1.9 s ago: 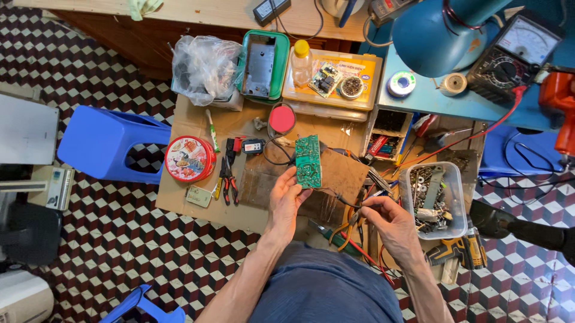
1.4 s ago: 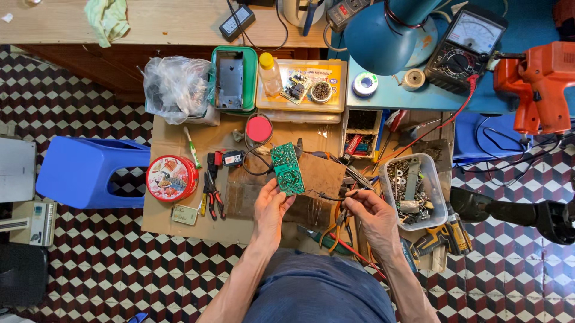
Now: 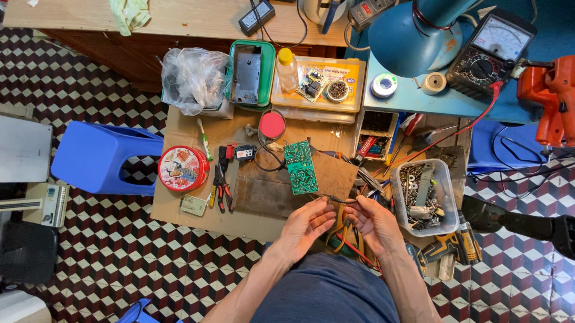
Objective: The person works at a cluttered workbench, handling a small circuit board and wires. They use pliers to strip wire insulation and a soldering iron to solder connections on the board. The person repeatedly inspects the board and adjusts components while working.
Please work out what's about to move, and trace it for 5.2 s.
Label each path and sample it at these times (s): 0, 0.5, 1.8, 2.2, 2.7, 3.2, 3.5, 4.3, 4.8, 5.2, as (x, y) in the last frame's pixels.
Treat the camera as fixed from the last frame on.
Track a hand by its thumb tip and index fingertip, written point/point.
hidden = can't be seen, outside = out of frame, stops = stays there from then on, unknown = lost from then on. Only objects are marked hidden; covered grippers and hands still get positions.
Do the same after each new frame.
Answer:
short black cable piece: (341, 200) (343, 213) (306, 242) (294, 236) (318, 243) (313, 234) (306, 233) (294, 232) (292, 234) (290, 234)
orange-handled cutting pliers: hidden (356, 219) (356, 219) (356, 219) (357, 214) (358, 209) (373, 220) (318, 222) (311, 209) (315, 203)
left hand: (320, 205)/(324, 200) (324, 202)/(327, 205) (301, 219)/(313, 222) (300, 222)/(313, 223) (313, 232)/(322, 221) (315, 234)/(314, 219) (309, 231)/(307, 217) (296, 239)/(295, 225) (294, 241)/(294, 228) (291, 240)/(292, 227)
right hand: (365, 198)/(356, 199) (375, 220)/(368, 221) (347, 262)/(349, 261) (351, 249)/(357, 246) (359, 199)/(367, 200) (360, 196)/(367, 195) (395, 210)/(397, 197) (336, 212)/(342, 225) (341, 207)/(350, 208) (348, 201)/(356, 203)

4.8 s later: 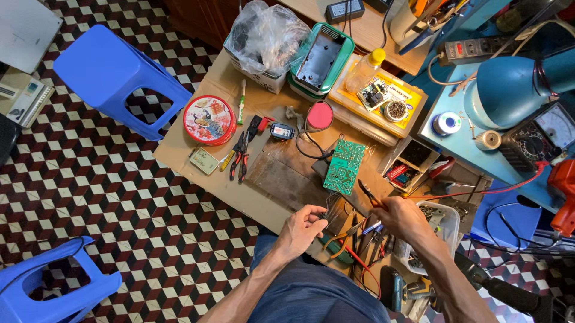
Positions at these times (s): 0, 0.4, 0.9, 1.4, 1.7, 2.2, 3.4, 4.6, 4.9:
short black cable piece: (322, 216) (320, 215) (320, 214) (320, 213) (318, 211) (318, 211) (245, 154) (306, 154) (306, 154)
orange-handled cutting pliers: (370, 196) (368, 194) (355, 211) (340, 223) (340, 220) (339, 221) (338, 222) (369, 224) (369, 224)
left hand: (324, 223)/(324, 211) (322, 221)/(322, 210) (321, 218)/(320, 209) (319, 218)/(316, 209) (315, 216)/(314, 207) (314, 217)/(316, 207) (246, 159)/(249, 157) (364, 203)/(354, 205) (384, 214)/(369, 214)
right hand: (374, 210)/(379, 215) (378, 208)/(382, 213) (363, 224)/(359, 218) (341, 230)/(342, 217) (341, 229)/(339, 218) (335, 228)/(334, 220) (335, 230)/(349, 235) (352, 215)/(357, 210) (372, 225)/(376, 220)

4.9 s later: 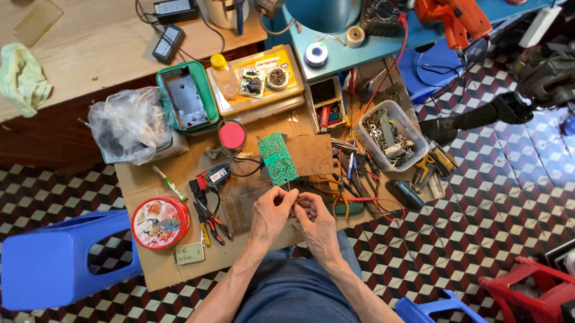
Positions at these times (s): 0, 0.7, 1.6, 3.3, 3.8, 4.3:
green circuit board: (278, 160) (276, 165) (247, 137) (310, 151) (304, 158) (307, 162)
left hand: (294, 193)/(288, 201) (291, 192)/(307, 167) (255, 164)/(257, 107) (294, 176)/(286, 143) (276, 176)/(276, 144) (293, 175)/(286, 147)
right hand: (297, 208)/(298, 199) (315, 202)/(312, 201) (322, 181)/(320, 172) unknown

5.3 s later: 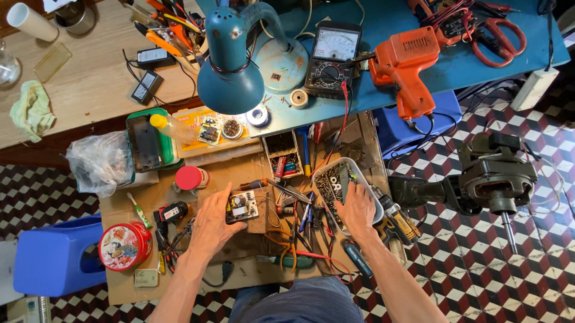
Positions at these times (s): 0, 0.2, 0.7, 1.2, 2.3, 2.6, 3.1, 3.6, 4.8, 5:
orange-handled screwdriver: (252, 185) (252, 185) (252, 185) (252, 185) (252, 185) (252, 185) (246, 183) (206, 161) (124, 27) (128, 31)
left hand: (243, 227)/(227, 182) (244, 227)/(228, 183) (241, 229)/(226, 185) (240, 233)/(230, 194) (242, 226)/(228, 191) (237, 222)/(222, 185) (231, 214)/(210, 176) (239, 221)/(215, 183) (232, 193)/(220, 168) (228, 208)/(217, 176)
right hand: (336, 204)/(351, 186) (343, 200)/(355, 182) (310, 245)/(312, 240) (308, 256)/(306, 244) (318, 234)/(323, 223) (281, 187)/(279, 179) (258, 180)/(256, 177) (212, 167)/(213, 155) (128, 34)/(140, 25) (131, 35)/(139, 23)

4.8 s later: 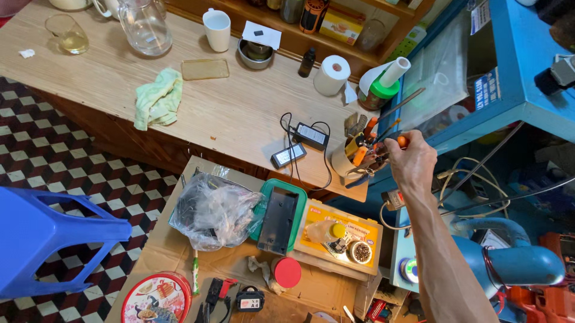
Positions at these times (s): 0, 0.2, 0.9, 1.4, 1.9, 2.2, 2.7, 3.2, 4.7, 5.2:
left hand: outside/(360, 295) outside/(360, 307) outside outside outside outside outside outside outside outside
right hand: (386, 141)/(400, 142) (380, 139)/(395, 137) outside outside outside outside outside outside outside outside

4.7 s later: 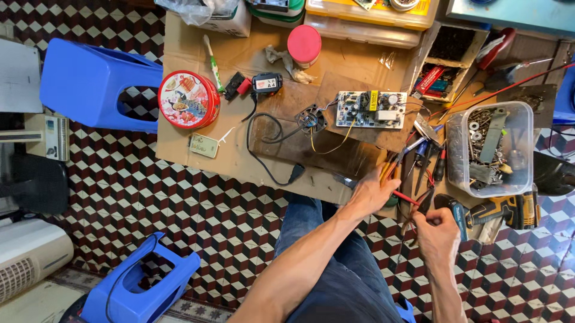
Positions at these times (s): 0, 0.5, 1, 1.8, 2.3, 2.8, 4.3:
red-and-black pliers: (392, 167) (378, 169) (378, 169) (378, 169) (378, 169) (378, 169) hidden
black tweezers: (420, 208) (376, 217) (342, 189) (352, 182) (353, 179) (362, 196) (293, 29)
left hand: (397, 180)/(383, 171) (316, 183)/(305, 181) (317, 178)/(310, 170) (313, 169)/(309, 170) (311, 168)/(308, 167) (314, 162)/(315, 163) (272, 34)/(271, 36)
right hand: (416, 213)/(426, 221) (375, 231)/(384, 227) (337, 196)/(342, 191) (339, 189)/(343, 191) (344, 187)/(340, 183) (351, 205)/(348, 201) (288, 42)/(294, 46)

